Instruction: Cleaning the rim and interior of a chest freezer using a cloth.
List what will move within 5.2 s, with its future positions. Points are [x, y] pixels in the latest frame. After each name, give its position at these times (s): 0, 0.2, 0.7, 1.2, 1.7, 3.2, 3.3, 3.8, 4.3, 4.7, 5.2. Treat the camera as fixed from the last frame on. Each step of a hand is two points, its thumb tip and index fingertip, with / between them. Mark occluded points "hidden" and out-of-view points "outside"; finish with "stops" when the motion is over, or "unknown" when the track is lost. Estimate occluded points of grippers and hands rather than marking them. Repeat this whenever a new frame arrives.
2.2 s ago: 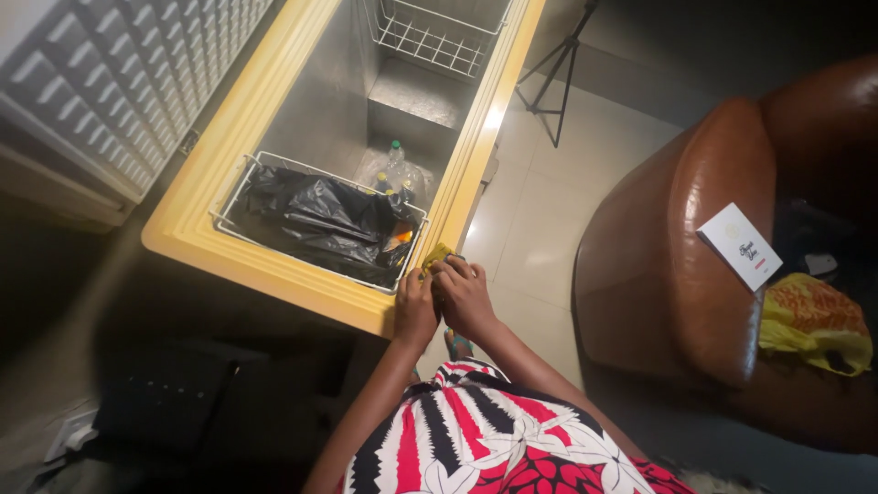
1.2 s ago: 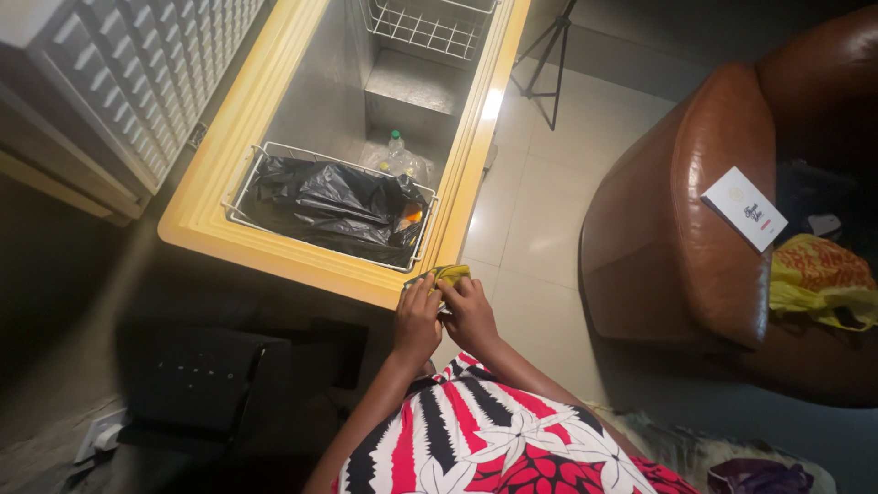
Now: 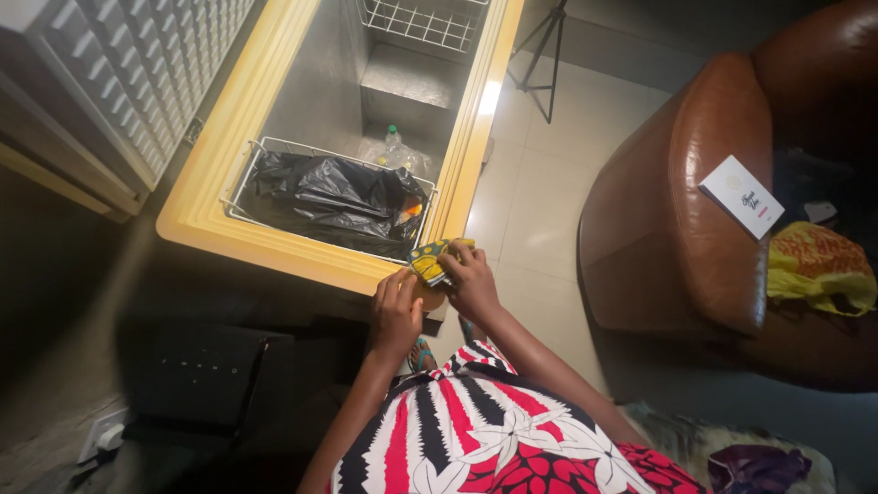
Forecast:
yellow patterned cloth: [435, 261] [435, 270] [442, 265] [460, 252] [459, 283] [488, 238] [491, 229] [515, 162] [512, 177] [514, 177] [517, 149]
left hand: [418, 301]/[414, 276] [418, 297]/[416, 275] [422, 297]/[422, 274] [427, 294]/[428, 277] [432, 292]/[433, 277] [489, 231]/[489, 219] [494, 228]/[494, 214] [513, 208]/[510, 196] [523, 189]/[522, 175] [521, 174]/[520, 160] [518, 179]/[516, 170]
right hand: [442, 286]/[439, 258] [442, 297]/[432, 268] [463, 294]/[443, 260] [477, 278]/[463, 243] [452, 292]/[450, 281] [483, 245]/[475, 243] [487, 233]/[478, 231] [514, 168]/[507, 161] [509, 184]/[506, 179] [510, 189]/[506, 181] [515, 154]/[508, 150]

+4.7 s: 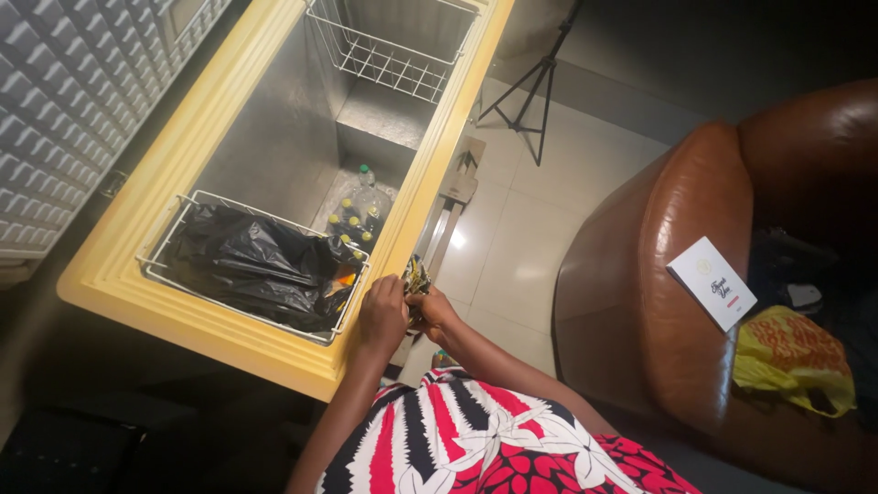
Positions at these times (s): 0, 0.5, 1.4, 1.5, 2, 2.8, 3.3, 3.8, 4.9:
yellow patterned cloth: [416, 284] [423, 253] [419, 265] [419, 260] [427, 229] [404, 257] [396, 264] [406, 239] [434, 182]
left hand: [401, 297]/[400, 282] [404, 299]/[402, 289] [399, 296]/[401, 285] [400, 294]/[401, 284] [398, 299]/[401, 284] [388, 304]/[394, 293] [386, 304]/[390, 298] [402, 283]/[400, 279] [417, 229]/[408, 215]
right hand: [408, 297]/[408, 286] [419, 260]/[414, 253] [408, 281]/[407, 271] [409, 275]/[408, 265] [420, 248]/[423, 229] [411, 281]/[410, 255] [406, 293]/[404, 252] [413, 262]/[408, 232] [431, 193]/[440, 163]

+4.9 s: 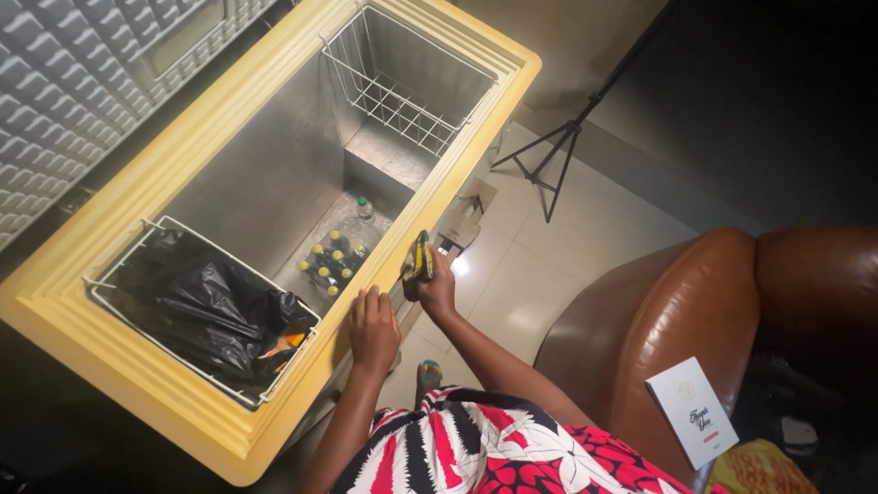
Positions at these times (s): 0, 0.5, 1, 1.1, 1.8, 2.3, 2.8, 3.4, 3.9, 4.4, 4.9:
yellow patterned cloth: [418, 261] [439, 240] [412, 284] [407, 292] [411, 287] [444, 241] [434, 255] [423, 266] [445, 223] [407, 269] [425, 247]
right hand: [414, 271]/[428, 243] [437, 247]/[441, 224] [402, 299]/[414, 270] [396, 307]/[407, 276] [402, 293]/[403, 282] [434, 249]/[437, 233] [426, 266]/[437, 240] [417, 279]/[425, 254] [436, 235]/[451, 217] [403, 289]/[415, 261] [424, 265]/[435, 238]

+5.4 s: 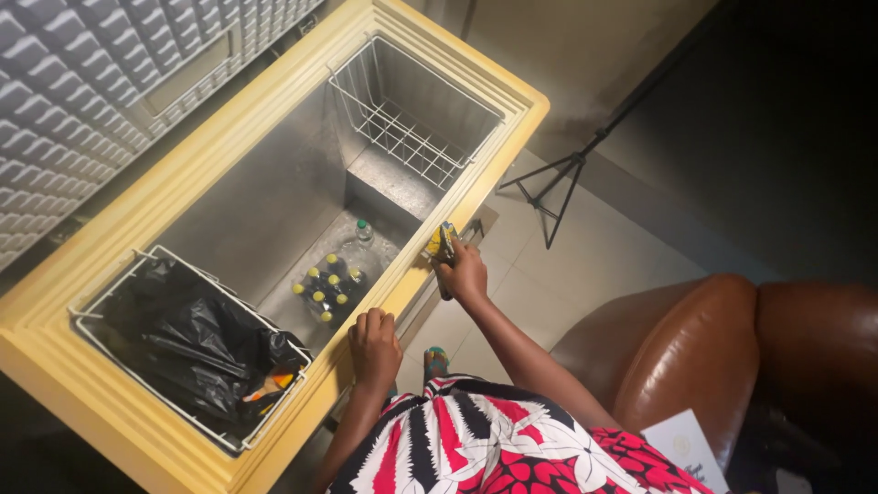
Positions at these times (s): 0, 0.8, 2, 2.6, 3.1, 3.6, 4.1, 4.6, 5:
yellow patterned cloth: [442, 247] [394, 305] [396, 296] [344, 349] [365, 319] [322, 372] [353, 326] [350, 331] [339, 349]
left hand: [393, 334]/[392, 320] [376, 354]/[376, 342] [340, 387]/[340, 376] [309, 401]/[306, 389] [303, 405]/[302, 399] [293, 413]/[295, 393] stops
right hand: [442, 265]/[452, 238] [399, 320]/[392, 302] [383, 329]/[376, 307] [342, 384]/[330, 361] [373, 325]/[367, 315] [318, 401]/[311, 384] [357, 333]/[353, 322] [357, 338]/[352, 329] [344, 356]/[337, 346]

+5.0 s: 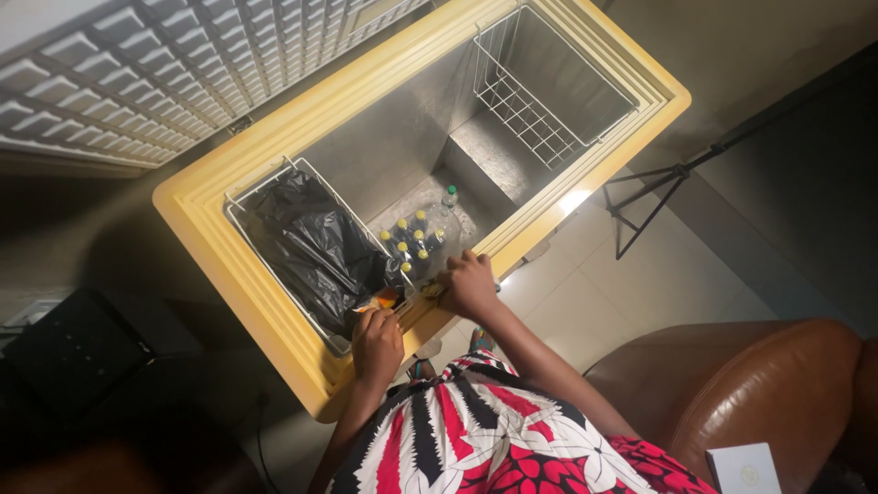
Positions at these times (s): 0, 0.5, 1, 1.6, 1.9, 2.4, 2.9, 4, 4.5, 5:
yellow patterned cloth: [442, 285] [476, 253] [442, 282] [510, 214] [518, 206] [503, 235] [535, 194] [451, 267] [433, 270] [422, 274]
white wire basket with black plastic bag: [317, 254] [317, 254] [317, 254] [317, 254] [317, 254] [317, 254] [317, 254] [317, 254] [346, 250] [347, 246]
left hand: [395, 324]/[395, 317] [389, 325]/[390, 319] [397, 322]/[397, 314] [427, 305]/[427, 299] [445, 301]/[446, 293] [467, 289]/[469, 283] [444, 300]/[443, 292] [382, 336]/[374, 325] [376, 332]/[349, 323] [380, 320]/[358, 315]
right hand: [446, 294]/[441, 283] [479, 258]/[481, 250] [444, 295]/[444, 278] [512, 227]/[515, 206] [532, 230]/[526, 204] [520, 257]/[508, 228] [545, 216]/[542, 191] [458, 265]/[462, 256] [447, 262]/[439, 254] [433, 259]/[421, 245]

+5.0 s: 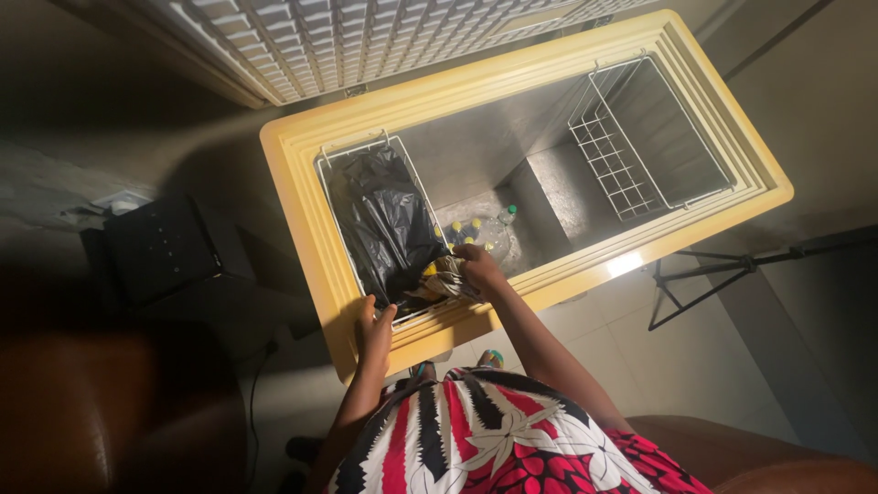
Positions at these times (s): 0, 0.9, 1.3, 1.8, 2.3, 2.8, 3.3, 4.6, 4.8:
white wire basket with black plastic bag: [386, 228] [384, 226] [383, 226] [383, 227] [382, 227] [383, 225] [380, 224] [400, 217] [401, 214]
left hand: [394, 306]/[375, 296] [399, 302]/[376, 292] [395, 299]/[374, 291] [389, 285]/[373, 281] [386, 284]/[379, 282] [385, 282]/[381, 280] [381, 281]/[382, 281] [393, 274]/[394, 274] [394, 271]/[396, 272]
right hand: [461, 266]/[454, 250] [454, 264]/[446, 253] [454, 261]/[445, 255] [448, 263]/[445, 260] [441, 265]/[450, 255] [448, 263]/[453, 251] [442, 263]/[452, 249] [463, 261]/[466, 249] [465, 257]/[470, 243]

